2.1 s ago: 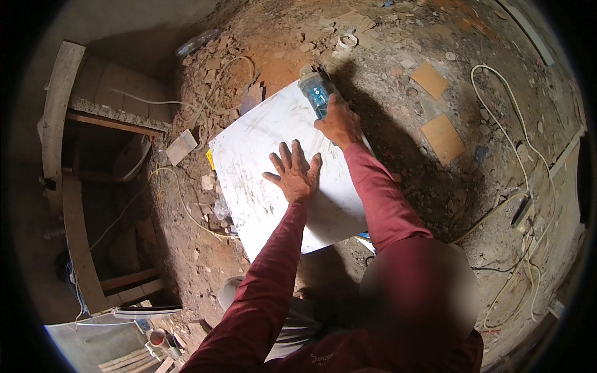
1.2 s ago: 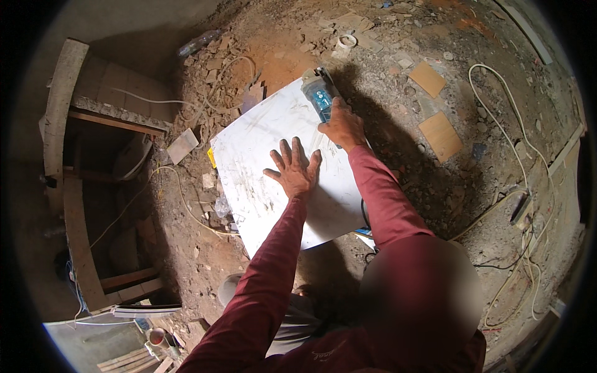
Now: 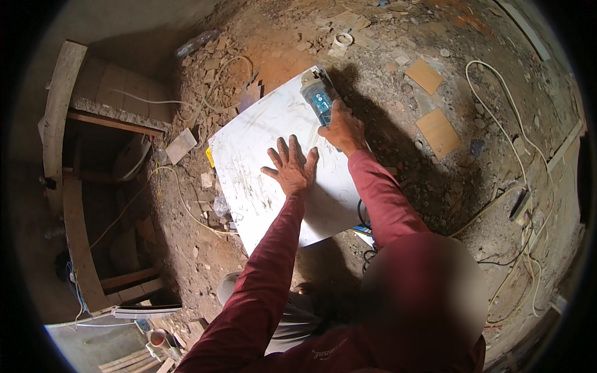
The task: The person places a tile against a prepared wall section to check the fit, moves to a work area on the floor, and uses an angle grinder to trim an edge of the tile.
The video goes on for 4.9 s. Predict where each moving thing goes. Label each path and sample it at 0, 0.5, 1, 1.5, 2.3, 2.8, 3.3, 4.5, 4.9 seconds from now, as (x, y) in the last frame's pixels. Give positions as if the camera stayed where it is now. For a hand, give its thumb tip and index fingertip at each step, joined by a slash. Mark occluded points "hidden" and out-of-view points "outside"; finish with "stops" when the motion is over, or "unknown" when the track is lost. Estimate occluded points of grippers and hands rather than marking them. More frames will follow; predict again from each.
blue and grey angle grinder: (320, 100) (321, 103) (321, 105) (322, 106) (324, 109) (324, 112) (324, 113) (332, 117) (329, 117)
right hand: (324, 129)/(338, 105) (324, 131)/(340, 104) (326, 133)/(339, 112) (327, 135)/(340, 113) (329, 139)/(342, 113) (330, 142)/(345, 114) (331, 143)/(346, 118) (333, 146)/(348, 120) (333, 148)/(348, 121)

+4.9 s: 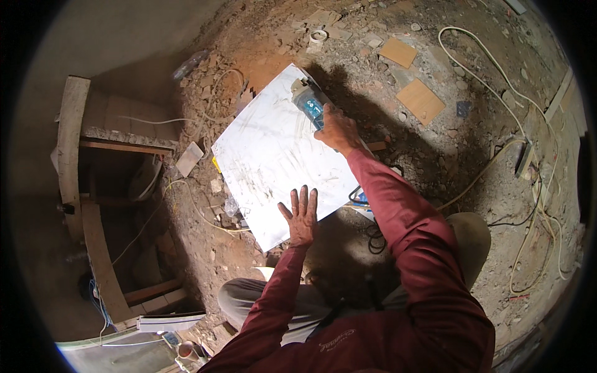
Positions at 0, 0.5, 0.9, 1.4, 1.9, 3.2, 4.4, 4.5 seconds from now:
blue and grey angle grinder: (311, 106) (312, 109) (314, 110) (314, 112) (315, 113) (322, 120) (338, 124) (338, 122)
left hand: (312, 212)/(313, 191) (312, 214)/(312, 190) (313, 215)/(313, 188) (310, 212)/(312, 188) (313, 215)/(313, 188) (311, 210)/(313, 187) (333, 211)/(317, 182) (332, 207)/(314, 178)
right hand: (319, 133)/(329, 107) (320, 136)/(330, 107) (322, 137)/(331, 108) (323, 138)/(332, 111) (324, 142)/(334, 112) (331, 148)/(341, 121) (347, 154)/(359, 124) (344, 151)/(356, 122)

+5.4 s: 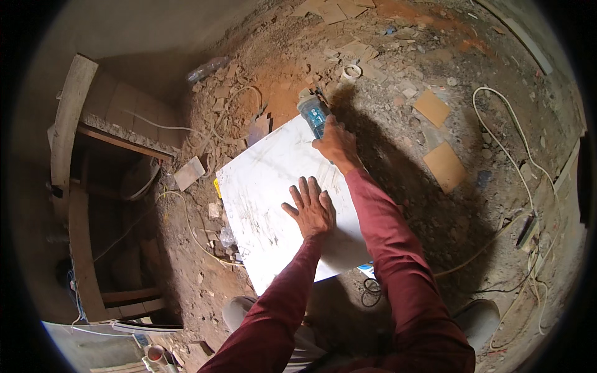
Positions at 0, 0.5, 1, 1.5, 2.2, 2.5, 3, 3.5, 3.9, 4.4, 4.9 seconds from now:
blue and grey angle grinder: (315, 115) (313, 112) (313, 116) (315, 121) (320, 128) (322, 130) (326, 136) (330, 144) (333, 151) (336, 156) (340, 160)
right hand: (317, 142)/(332, 119) (315, 138)/(328, 118) (315, 141)/(328, 120) (317, 147)/(332, 124) (323, 155)/(337, 131) (325, 159)/(340, 134) (329, 165)/(344, 140) (332, 174)/(347, 150) (336, 180)/(351, 153) (339, 186)/(355, 159) (342, 192)/(358, 167)

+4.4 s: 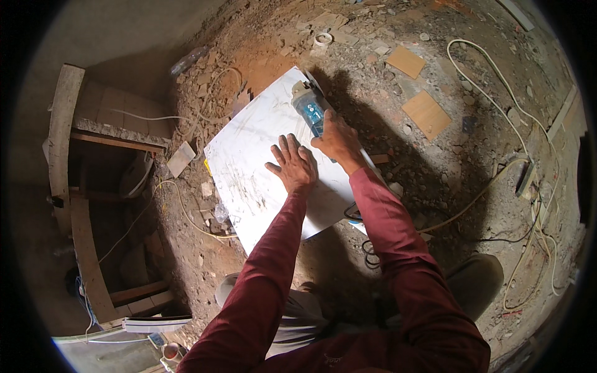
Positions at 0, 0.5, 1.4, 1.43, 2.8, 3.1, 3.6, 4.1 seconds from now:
blue and grey angle grinder: (311, 112) (315, 115) (321, 126) (321, 126) (329, 138) (330, 140) (333, 143) (335, 148)
right hand: (317, 140)/(331, 113) (321, 145)/(334, 120) (326, 158)/(342, 128) (326, 158)/(342, 127) (334, 171)/(350, 140) (337, 174)/(352, 142) (338, 176)/(354, 145) (340, 181)/(356, 148)

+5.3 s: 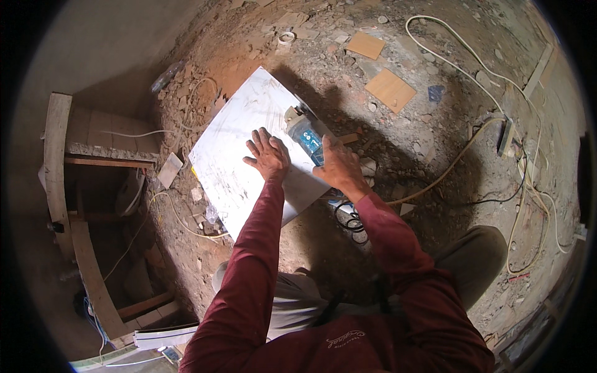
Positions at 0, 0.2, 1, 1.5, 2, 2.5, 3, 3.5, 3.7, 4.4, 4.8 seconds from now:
blue and grey angle grinder: (308, 139) (309, 140) (313, 144) (314, 147) (317, 150) (319, 152) (322, 156) (324, 160) (325, 160) (329, 164) (329, 167)
right hand: (318, 169)/(328, 138) (318, 170)/(329, 137) (323, 174)/(333, 142) (324, 179)/(336, 145) (325, 182)/(338, 148) (327, 183)/(340, 150) (331, 187)/(343, 153) (333, 190)/(345, 156) (333, 192)/(346, 157) (338, 198)/(351, 163) (340, 200)/(353, 165)

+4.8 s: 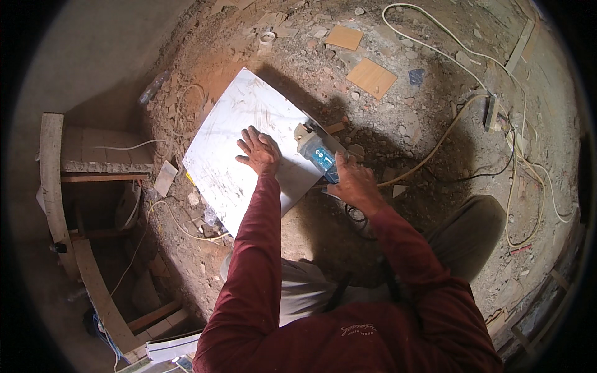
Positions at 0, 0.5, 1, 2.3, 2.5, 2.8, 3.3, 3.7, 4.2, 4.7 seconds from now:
blue and grey angle grinder: (319, 156) (322, 159) (325, 162) (332, 167) (332, 168) (335, 169) (337, 171) (340, 172) (334, 169) (340, 173)
right hand: (333, 187)/(342, 152) (336, 190)/(345, 153) (336, 194)/(348, 157) (344, 201)/(355, 162) (345, 202)/(356, 164) (347, 203)/(357, 164) (347, 207)/(359, 166) (349, 208)/(362, 167) (347, 202)/(357, 165) (350, 205)/(361, 170)

